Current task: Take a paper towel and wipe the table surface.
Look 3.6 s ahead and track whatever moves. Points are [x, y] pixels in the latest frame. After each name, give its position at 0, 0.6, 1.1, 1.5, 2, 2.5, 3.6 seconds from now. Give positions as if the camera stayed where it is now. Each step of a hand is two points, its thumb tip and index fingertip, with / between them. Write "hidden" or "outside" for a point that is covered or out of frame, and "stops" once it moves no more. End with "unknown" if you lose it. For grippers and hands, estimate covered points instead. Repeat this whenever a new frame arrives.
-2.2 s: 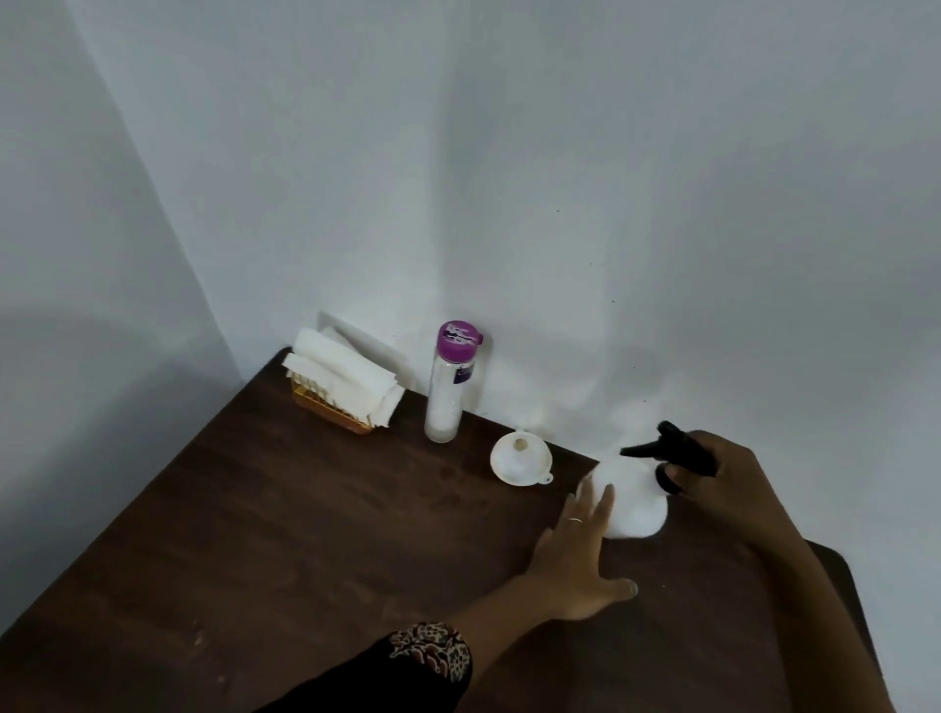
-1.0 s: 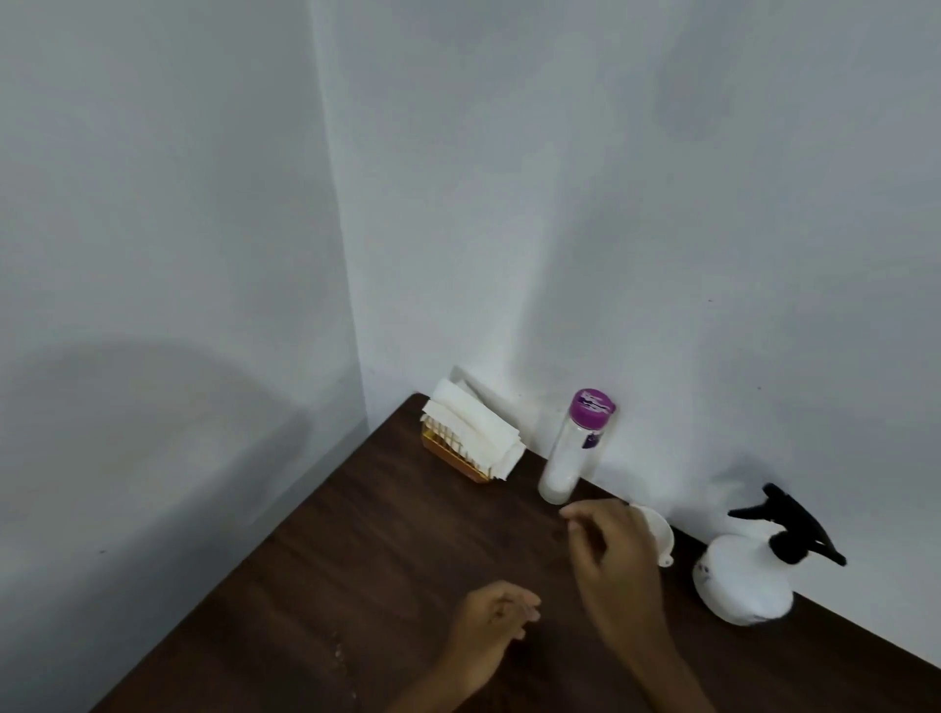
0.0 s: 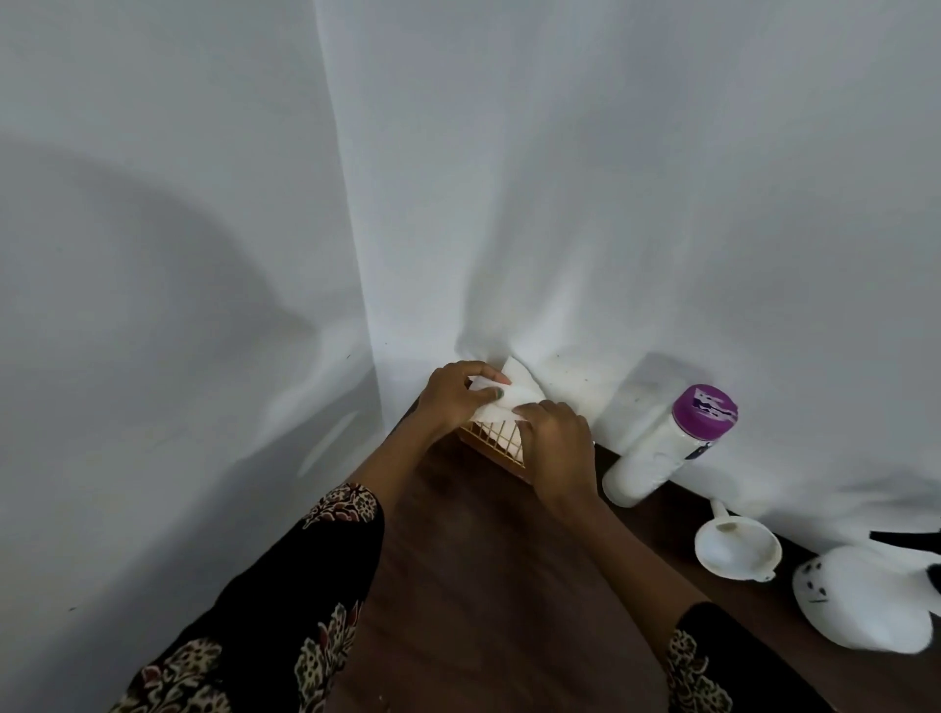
white paper towel: [510, 397] [539, 408] [580, 470] outside outside outside outside
left hand: [501, 389]/[509, 383] [494, 390]/[502, 379] [473, 429]/[485, 421] unknown
right hand: [527, 441]/[519, 429] [559, 368]/[548, 365] [609, 411]/[597, 406] outside outside outside outside

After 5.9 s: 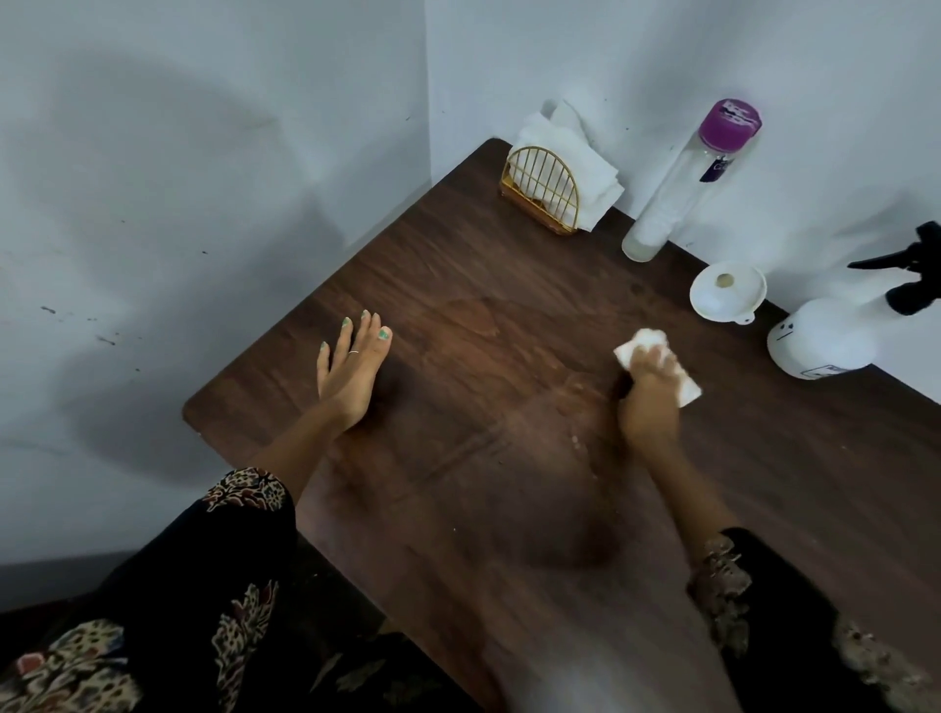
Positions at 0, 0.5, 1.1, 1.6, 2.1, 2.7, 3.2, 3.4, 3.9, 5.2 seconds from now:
white paper towel: [657, 365] [571, 393] [520, 480] [502, 519] [701, 513] [501, 516] [566, 539] [580, 535] [659, 464] [526, 397]
left hand: [383, 334]/[376, 315] [389, 336]/[374, 314] [392, 339]/[375, 315] [394, 341]/[375, 317] [393, 340]/[373, 317] [429, 346]/[451, 364] [566, 506]/[568, 505] [568, 512]/[570, 503] [502, 449]/[511, 435] [368, 349]/[340, 333]
right hand: [609, 383]/[622, 345] [567, 433]/[555, 401] [515, 515]/[494, 482] [479, 544]/[463, 511] [681, 547]/[693, 490] [529, 532]/[516, 470] [592, 529]/[571, 500] [605, 522]/[591, 507] [666, 468]/[670, 448] [568, 405]/[585, 393]

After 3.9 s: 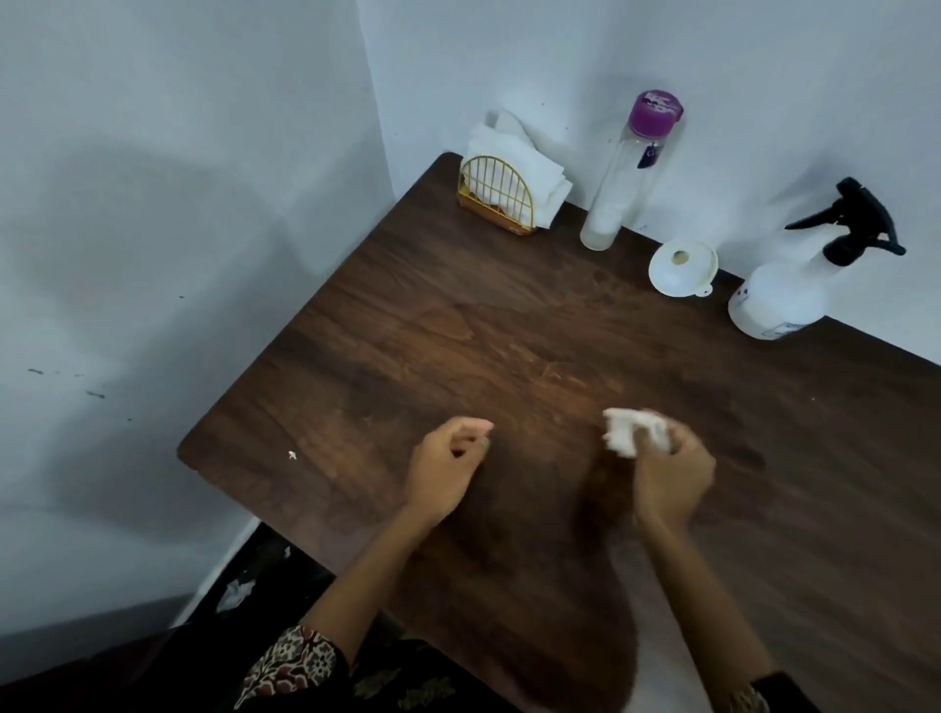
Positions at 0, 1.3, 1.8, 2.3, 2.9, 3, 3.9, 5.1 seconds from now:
white paper towel: [634, 431] [509, 390] [776, 415] [513, 548] [422, 630] [419, 696] [658, 554] outside
left hand: [484, 439]/[492, 424] [345, 363]/[318, 352] [359, 370]/[324, 359] [369, 379]/[329, 366] [371, 385]/[331, 370] [371, 386]/[330, 370] [669, 581]/[673, 533] outside
right hand: [640, 434]/[642, 415] [550, 391]/[565, 378] [762, 446]/[749, 419] [588, 548]/[584, 521] [432, 651]/[399, 641] [427, 694]/[381, 692] [669, 534]/[642, 528] outside

